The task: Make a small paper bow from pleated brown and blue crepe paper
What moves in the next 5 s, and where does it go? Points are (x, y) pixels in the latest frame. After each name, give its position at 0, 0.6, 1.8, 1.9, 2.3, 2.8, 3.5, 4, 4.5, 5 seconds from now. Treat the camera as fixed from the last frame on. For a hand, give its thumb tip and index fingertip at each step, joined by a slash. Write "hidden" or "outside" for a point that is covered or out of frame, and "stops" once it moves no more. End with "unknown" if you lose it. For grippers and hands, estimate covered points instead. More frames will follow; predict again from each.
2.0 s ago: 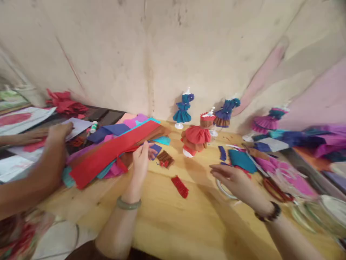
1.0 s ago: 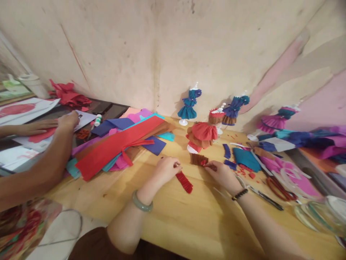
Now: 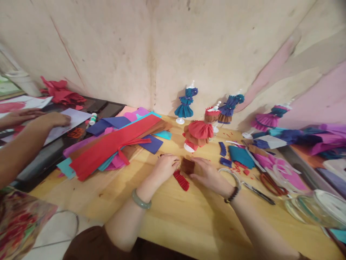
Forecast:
pleated brown crepe paper: (188, 166) (193, 160) (186, 159) (186, 158) (180, 158) stops
left hand: (178, 163)/(181, 165) (179, 160)/(181, 159) (186, 162)/(182, 152) (188, 163)/(186, 160) (184, 157)/(183, 158) (186, 161)/(184, 159) stops
right hand: (193, 173)/(190, 159) (193, 164)/(192, 149) (190, 163)/(194, 150) (190, 162)/(194, 149) (185, 160)/(187, 147) (185, 158)/(190, 149) (185, 160)/(190, 149) (186, 160)/(189, 150) (185, 161)/(188, 152) (186, 161)/(189, 150)

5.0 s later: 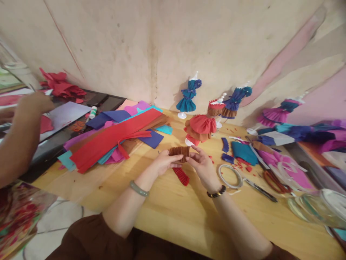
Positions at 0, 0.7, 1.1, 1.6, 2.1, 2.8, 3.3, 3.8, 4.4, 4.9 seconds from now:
pleated brown crepe paper: (180, 153) (179, 154) (179, 154) (176, 152) (175, 150) (174, 150) (174, 150) (167, 143) (162, 141) (162, 141)
black thread snips: (262, 190) (262, 190) (262, 190) (262, 190) (262, 190) (272, 199) (277, 189) (263, 197) (277, 204) (337, 237)
white tape roll: (230, 176) (230, 176) (230, 176) (230, 176) (230, 176) (230, 176) (230, 176) (230, 176) (229, 175) (224, 169)
left hand: (185, 156)/(184, 152) (184, 156)/(184, 151) (186, 157)/(185, 152) (182, 156)/(180, 150) (181, 154)/(179, 149) (180, 154)/(179, 149) (181, 154)/(179, 149) (171, 150)/(166, 134) (248, 195)/(247, 197) (236, 181)/(236, 186)
right hand: (186, 157)/(190, 145) (187, 157)/(190, 147) (186, 157)/(189, 146) (214, 168)/(214, 160) (266, 193)/(262, 184) (280, 204)/(271, 198) (271, 186)/(275, 189) (260, 197)/(255, 201) (260, 199)/(255, 201) (312, 229)/(292, 219)

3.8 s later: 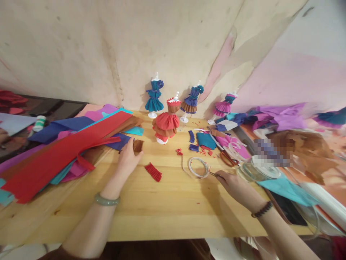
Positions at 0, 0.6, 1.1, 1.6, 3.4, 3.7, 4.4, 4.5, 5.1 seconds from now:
black thread snips: (216, 176) (224, 178) (254, 189) (249, 192) (223, 179) (224, 181) (231, 185) (230, 184) (228, 182)
white tape roll: (198, 168) (199, 164) (194, 159) (186, 158) (178, 165) stops
left hand: (142, 152)/(135, 138) (210, 177)/(210, 179) (201, 167)/(202, 172) (195, 165)/(196, 164) (185, 166)/(187, 163) (185, 156)/(183, 160) (197, 156)/(196, 158) (182, 150)/(176, 157) (141, 145)/(127, 132)
right hand: (218, 175)/(216, 180) (218, 178)/(216, 180) (249, 189)/(239, 186) (243, 194)/(236, 194) (219, 179)/(215, 174) (217, 180)/(213, 175) (226, 186)/(224, 181) (227, 187)/(224, 181) (225, 185)/(223, 178)

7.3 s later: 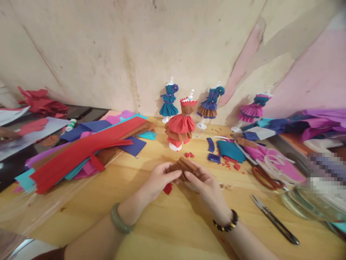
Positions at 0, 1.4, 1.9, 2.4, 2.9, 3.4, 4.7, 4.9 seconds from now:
pleated brown crepe paper: (183, 169) (167, 163) (170, 164) (167, 162) (170, 163) (171, 163) (173, 167) (173, 168)
black thread snips: (276, 220) hidden (264, 200) (183, 175) (184, 176) stops
left hand: (184, 172)/(181, 171) (169, 161)/(169, 158) (171, 165)/(171, 159) (170, 162)/(170, 158) (172, 163)/(172, 157) (172, 164)/(173, 158) (177, 168)/(177, 162) (178, 169)/(178, 162)
right hand: (186, 172)/(186, 162) (239, 185)/(238, 175) (266, 209)/(258, 196) (183, 173)/(178, 178) (185, 176)/(180, 181) (186, 174)/(183, 182) (186, 174)/(184, 182) (186, 174)/(187, 184)

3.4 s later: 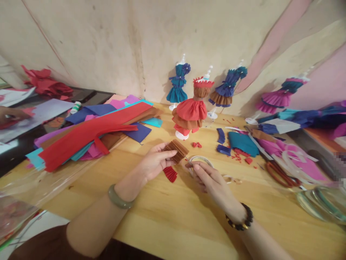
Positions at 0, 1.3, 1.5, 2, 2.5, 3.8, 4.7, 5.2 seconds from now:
pleated brown crepe paper: (177, 151) (179, 155) (180, 156) (180, 155) (180, 155) (179, 155) (182, 158) (183, 159)
left hand: (178, 152)/(179, 146) (183, 157)/(184, 150) (184, 158)/(184, 150) (183, 156)/(183, 149) (183, 156)/(184, 149) (184, 155)/(183, 150) (188, 159)/(186, 152) (190, 160)/(188, 152)
right hand: (192, 164)/(188, 171) (193, 164)/(189, 172) (193, 164)/(192, 173) (193, 162)/(193, 173) (192, 162)/(197, 174) unknown

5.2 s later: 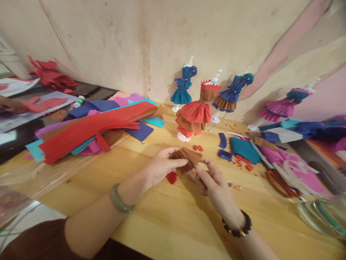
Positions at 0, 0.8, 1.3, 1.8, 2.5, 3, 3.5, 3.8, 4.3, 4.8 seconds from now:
pleated brown crepe paper: (185, 160) (186, 161) (186, 162) (186, 162) (187, 163) (187, 163) (188, 164) (188, 166) stops
left hand: (192, 162)/(190, 154) (193, 165)/(191, 156) (193, 167)/(192, 159) (192, 163)/(191, 157) (191, 166)/(193, 159) (191, 167)/(193, 158) (193, 171)/(195, 160) (193, 170)/(196, 158) (192, 172)/(197, 157) (193, 173)/(197, 159)
right hand: (196, 165)/(196, 162) (196, 165)/(200, 181) (195, 165)/(201, 182) (196, 166)/(203, 183) (194, 166)/(198, 180) (193, 166)/(197, 180) (193, 167)/(192, 176) stops

